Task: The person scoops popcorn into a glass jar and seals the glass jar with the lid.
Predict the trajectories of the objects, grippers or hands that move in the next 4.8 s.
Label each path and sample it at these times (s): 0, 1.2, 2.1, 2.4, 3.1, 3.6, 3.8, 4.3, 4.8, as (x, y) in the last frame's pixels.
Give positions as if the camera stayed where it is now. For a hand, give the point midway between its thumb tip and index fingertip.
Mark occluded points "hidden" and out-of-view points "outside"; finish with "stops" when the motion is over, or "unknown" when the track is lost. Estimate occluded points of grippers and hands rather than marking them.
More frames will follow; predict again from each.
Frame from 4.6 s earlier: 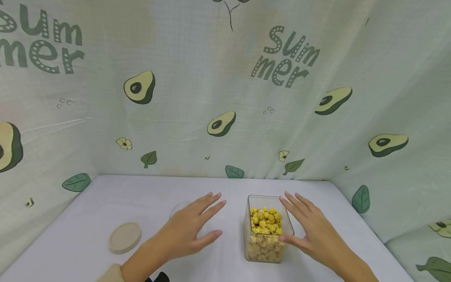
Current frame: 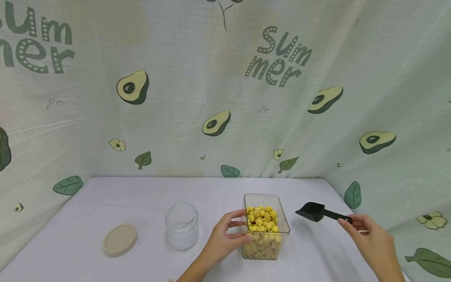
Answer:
black plastic scoop: (319, 212) (298, 198) (280, 212) (281, 213) (279, 216) stops
right hand: (351, 222) (323, 188) (293, 198) (294, 197) (297, 203) (300, 205) (296, 206) (291, 212) (292, 210)

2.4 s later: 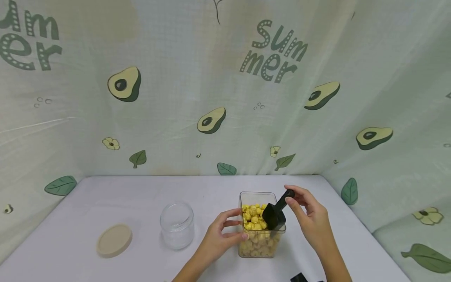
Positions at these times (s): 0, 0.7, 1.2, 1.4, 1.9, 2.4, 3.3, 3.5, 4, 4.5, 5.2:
right hand: (289, 195) (293, 201) (296, 203) (291, 204) (287, 210) (288, 209) (290, 209) (293, 207) (291, 208) stops

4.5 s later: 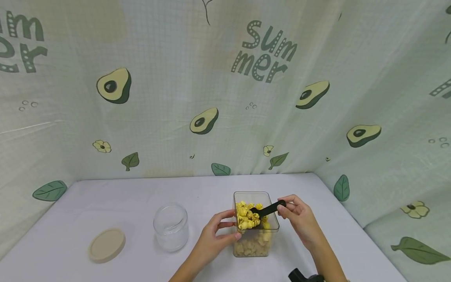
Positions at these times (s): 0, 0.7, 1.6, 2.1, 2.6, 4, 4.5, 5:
black plastic scoop: (261, 212) (261, 211) (264, 203) (258, 204) (258, 207) (261, 206) (263, 203) (259, 209)
right hand: (281, 206) (282, 204) (292, 199) (283, 201) (282, 202) (287, 201) (291, 199) (282, 203)

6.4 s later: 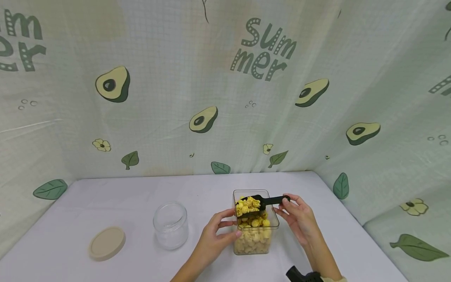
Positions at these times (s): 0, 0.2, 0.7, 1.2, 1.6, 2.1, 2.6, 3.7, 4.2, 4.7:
black plastic scoop: (259, 203) (259, 203) (261, 200) (267, 197) (268, 195) (263, 193) (255, 191) (205, 190) (195, 193) (193, 197)
left hand: (239, 223) (239, 223) (236, 222) (221, 210) (199, 202) (175, 200) (156, 212) (161, 222) stops
right hand: (286, 201) (286, 201) (291, 199) (297, 197) (298, 195) (296, 194) (287, 192) (237, 186) (226, 187) (219, 188)

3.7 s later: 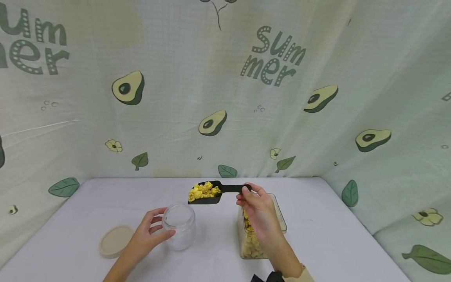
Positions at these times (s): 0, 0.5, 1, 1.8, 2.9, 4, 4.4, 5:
black plastic scoop: (214, 191) (204, 194) (202, 197) (200, 200) (200, 202) (253, 189) (267, 187) (278, 191)
left hand: (170, 221) (170, 222) (169, 222) (169, 222) (169, 223) (168, 220) (172, 215) (223, 220)
right hand: (246, 188) (234, 189) (227, 190) (222, 190) (216, 196) (285, 185) (299, 185) (308, 183)

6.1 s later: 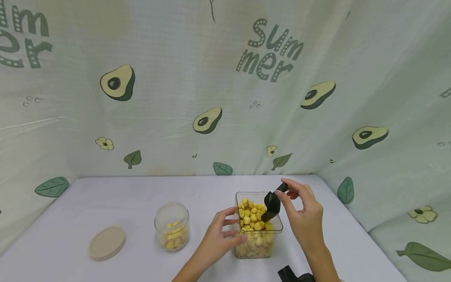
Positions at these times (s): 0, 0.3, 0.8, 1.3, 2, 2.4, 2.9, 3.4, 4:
black plastic scoop: (273, 202) (273, 202) (273, 202) (269, 202) (266, 205) stops

